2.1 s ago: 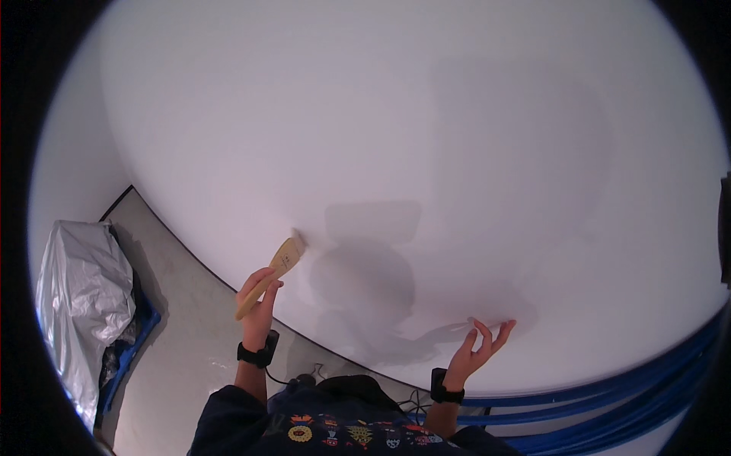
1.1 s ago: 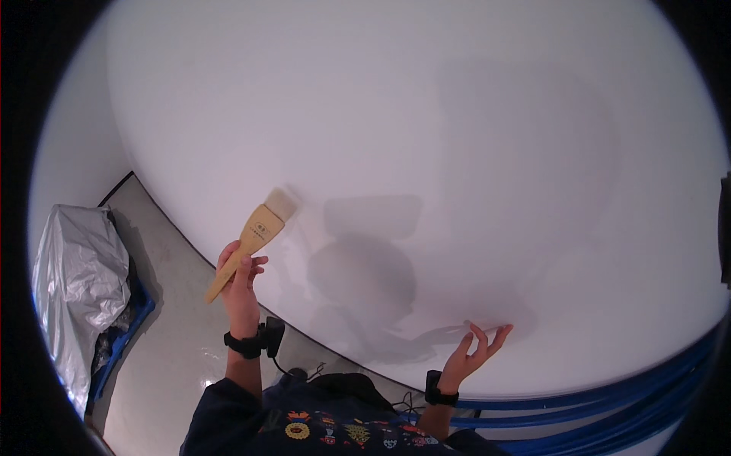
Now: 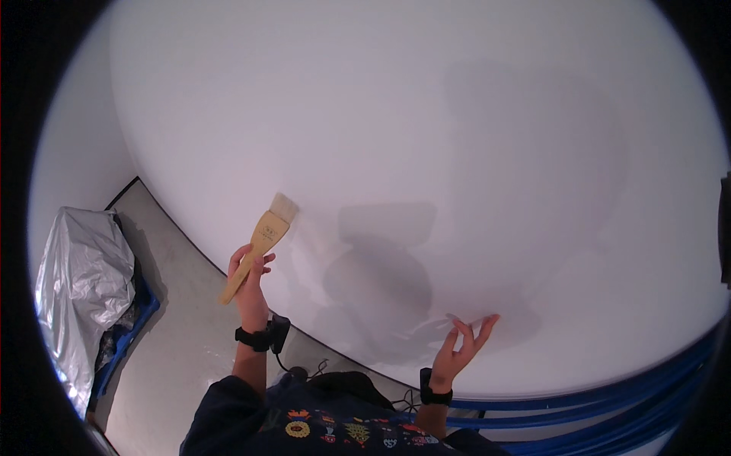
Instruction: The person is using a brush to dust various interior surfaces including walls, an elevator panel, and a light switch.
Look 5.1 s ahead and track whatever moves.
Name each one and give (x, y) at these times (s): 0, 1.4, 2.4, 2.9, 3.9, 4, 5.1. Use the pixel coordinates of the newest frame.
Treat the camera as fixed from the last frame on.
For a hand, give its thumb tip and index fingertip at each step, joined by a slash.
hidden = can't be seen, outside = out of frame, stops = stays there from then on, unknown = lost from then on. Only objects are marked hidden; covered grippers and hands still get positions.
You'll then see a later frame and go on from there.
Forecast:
wooden flat paintbrush: (262, 245) (276, 249) (257, 234) (273, 242) (201, 199) (199, 198) (182, 192)
left hand: (257, 255)/(250, 243) (274, 261)/(265, 248) (257, 239)/(252, 229) (271, 255)/(271, 242) (206, 209)/(204, 199) (204, 208)/(201, 198) (182, 201)/(181, 193)
right hand: (458, 327)/(454, 319) (450, 326)/(449, 318) (464, 317)/(499, 318) (458, 299)/(495, 309) (485, 317)/(498, 333) (484, 319)/(498, 333) (474, 329)/(491, 339)

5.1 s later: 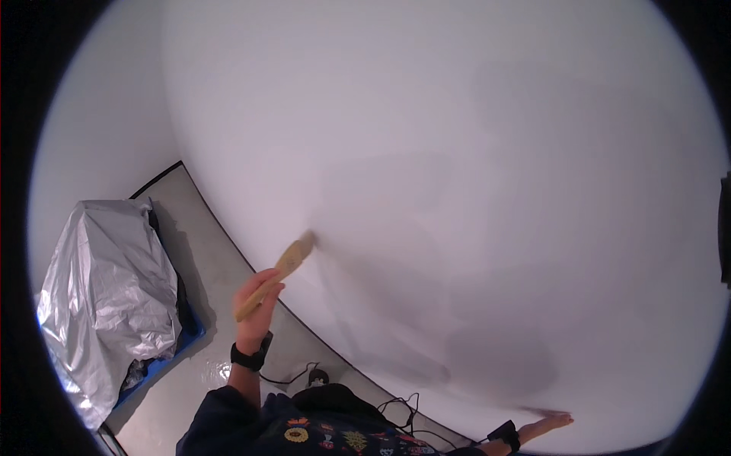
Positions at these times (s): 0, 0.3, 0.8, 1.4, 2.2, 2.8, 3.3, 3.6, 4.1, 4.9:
wooden flat paintbrush: (279, 271) (283, 271) (126, 262) (85, 260) (99, 181) (120, 139) (124, 130) (140, 99) (148, 83) (156, 64)
left hand: (280, 285)/(277, 272) (278, 278)/(280, 267) (128, 269)/(125, 260) (88, 263)/(83, 258) (103, 179)/(99, 177) (126, 143)/(125, 144) (127, 134)/(126, 134) (123, 123)/(120, 121) (114, 104)/(107, 104) (123, 101)/(109, 107)
right hand: (568, 414)/(572, 417) (526, 392)/(533, 388) (379, 252)/(406, 256) (166, 166)/(175, 152) (147, 122)/(146, 121) (118, 136)/(116, 133) (123, 122)/(122, 126) (140, 97)/(140, 100) (153, 77)/(152, 81) (156, 66)/(159, 64)

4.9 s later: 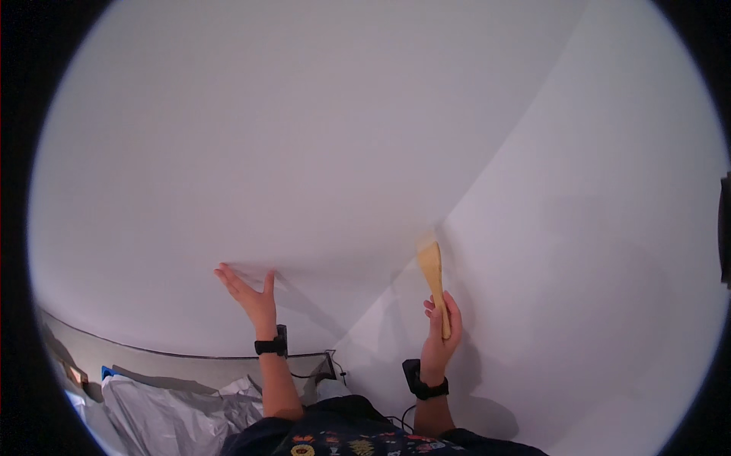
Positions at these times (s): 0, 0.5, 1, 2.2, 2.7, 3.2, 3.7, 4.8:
wooden flat paintbrush: (435, 283) (396, 261) (338, 264) (390, 257) (405, 264) (406, 269) (353, 279) (344, 272)
right hand: (440, 304)/(443, 290) (411, 292)/(409, 273) (359, 295)/(355, 277) (385, 287)/(384, 272) (407, 286)/(402, 275) (396, 292)/(393, 288) (351, 307)/(346, 305) (357, 303)/(346, 297)

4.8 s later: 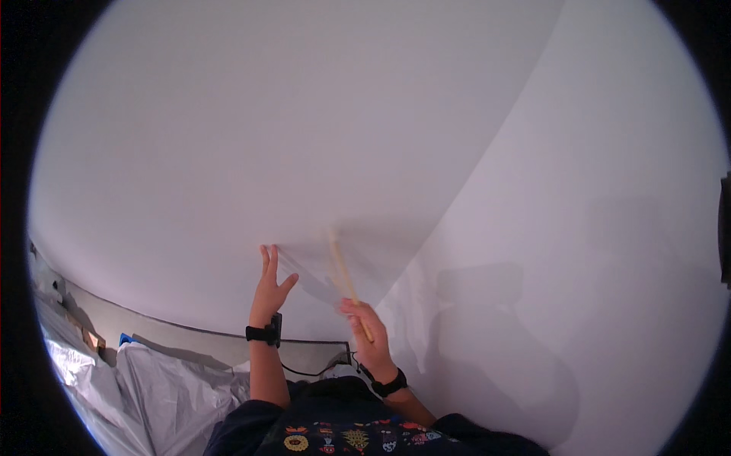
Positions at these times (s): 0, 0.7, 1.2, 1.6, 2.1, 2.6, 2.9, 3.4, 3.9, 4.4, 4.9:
wooden flat paintbrush: (347, 282) (344, 284) (393, 277) (373, 276) (362, 282) (412, 280) (329, 295) (386, 288) (358, 283) (401, 277) (376, 288)
right hand: (356, 314)/(346, 307) (353, 314)/(345, 306) (382, 304)/(377, 294) (373, 307)/(365, 300) (359, 312)/(352, 306) (392, 305)/(387, 299) (338, 323)/(331, 320) (372, 309)/(373, 302) (360, 312)/(355, 308) (392, 303)/(385, 293) (358, 316)/(352, 310)

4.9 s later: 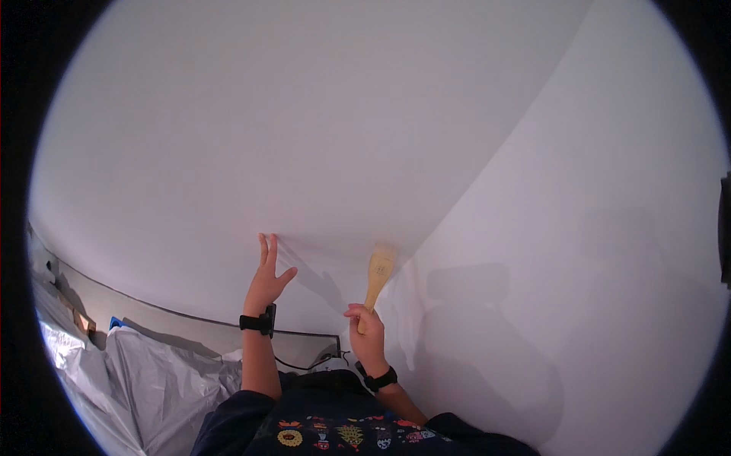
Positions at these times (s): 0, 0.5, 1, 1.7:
wooden flat paintbrush: (375, 287) (365, 291) (374, 265) (357, 278)
right hand: (355, 315)/(349, 308) (346, 310)/(343, 299) (366, 308)/(359, 287) (359, 304)/(344, 320)

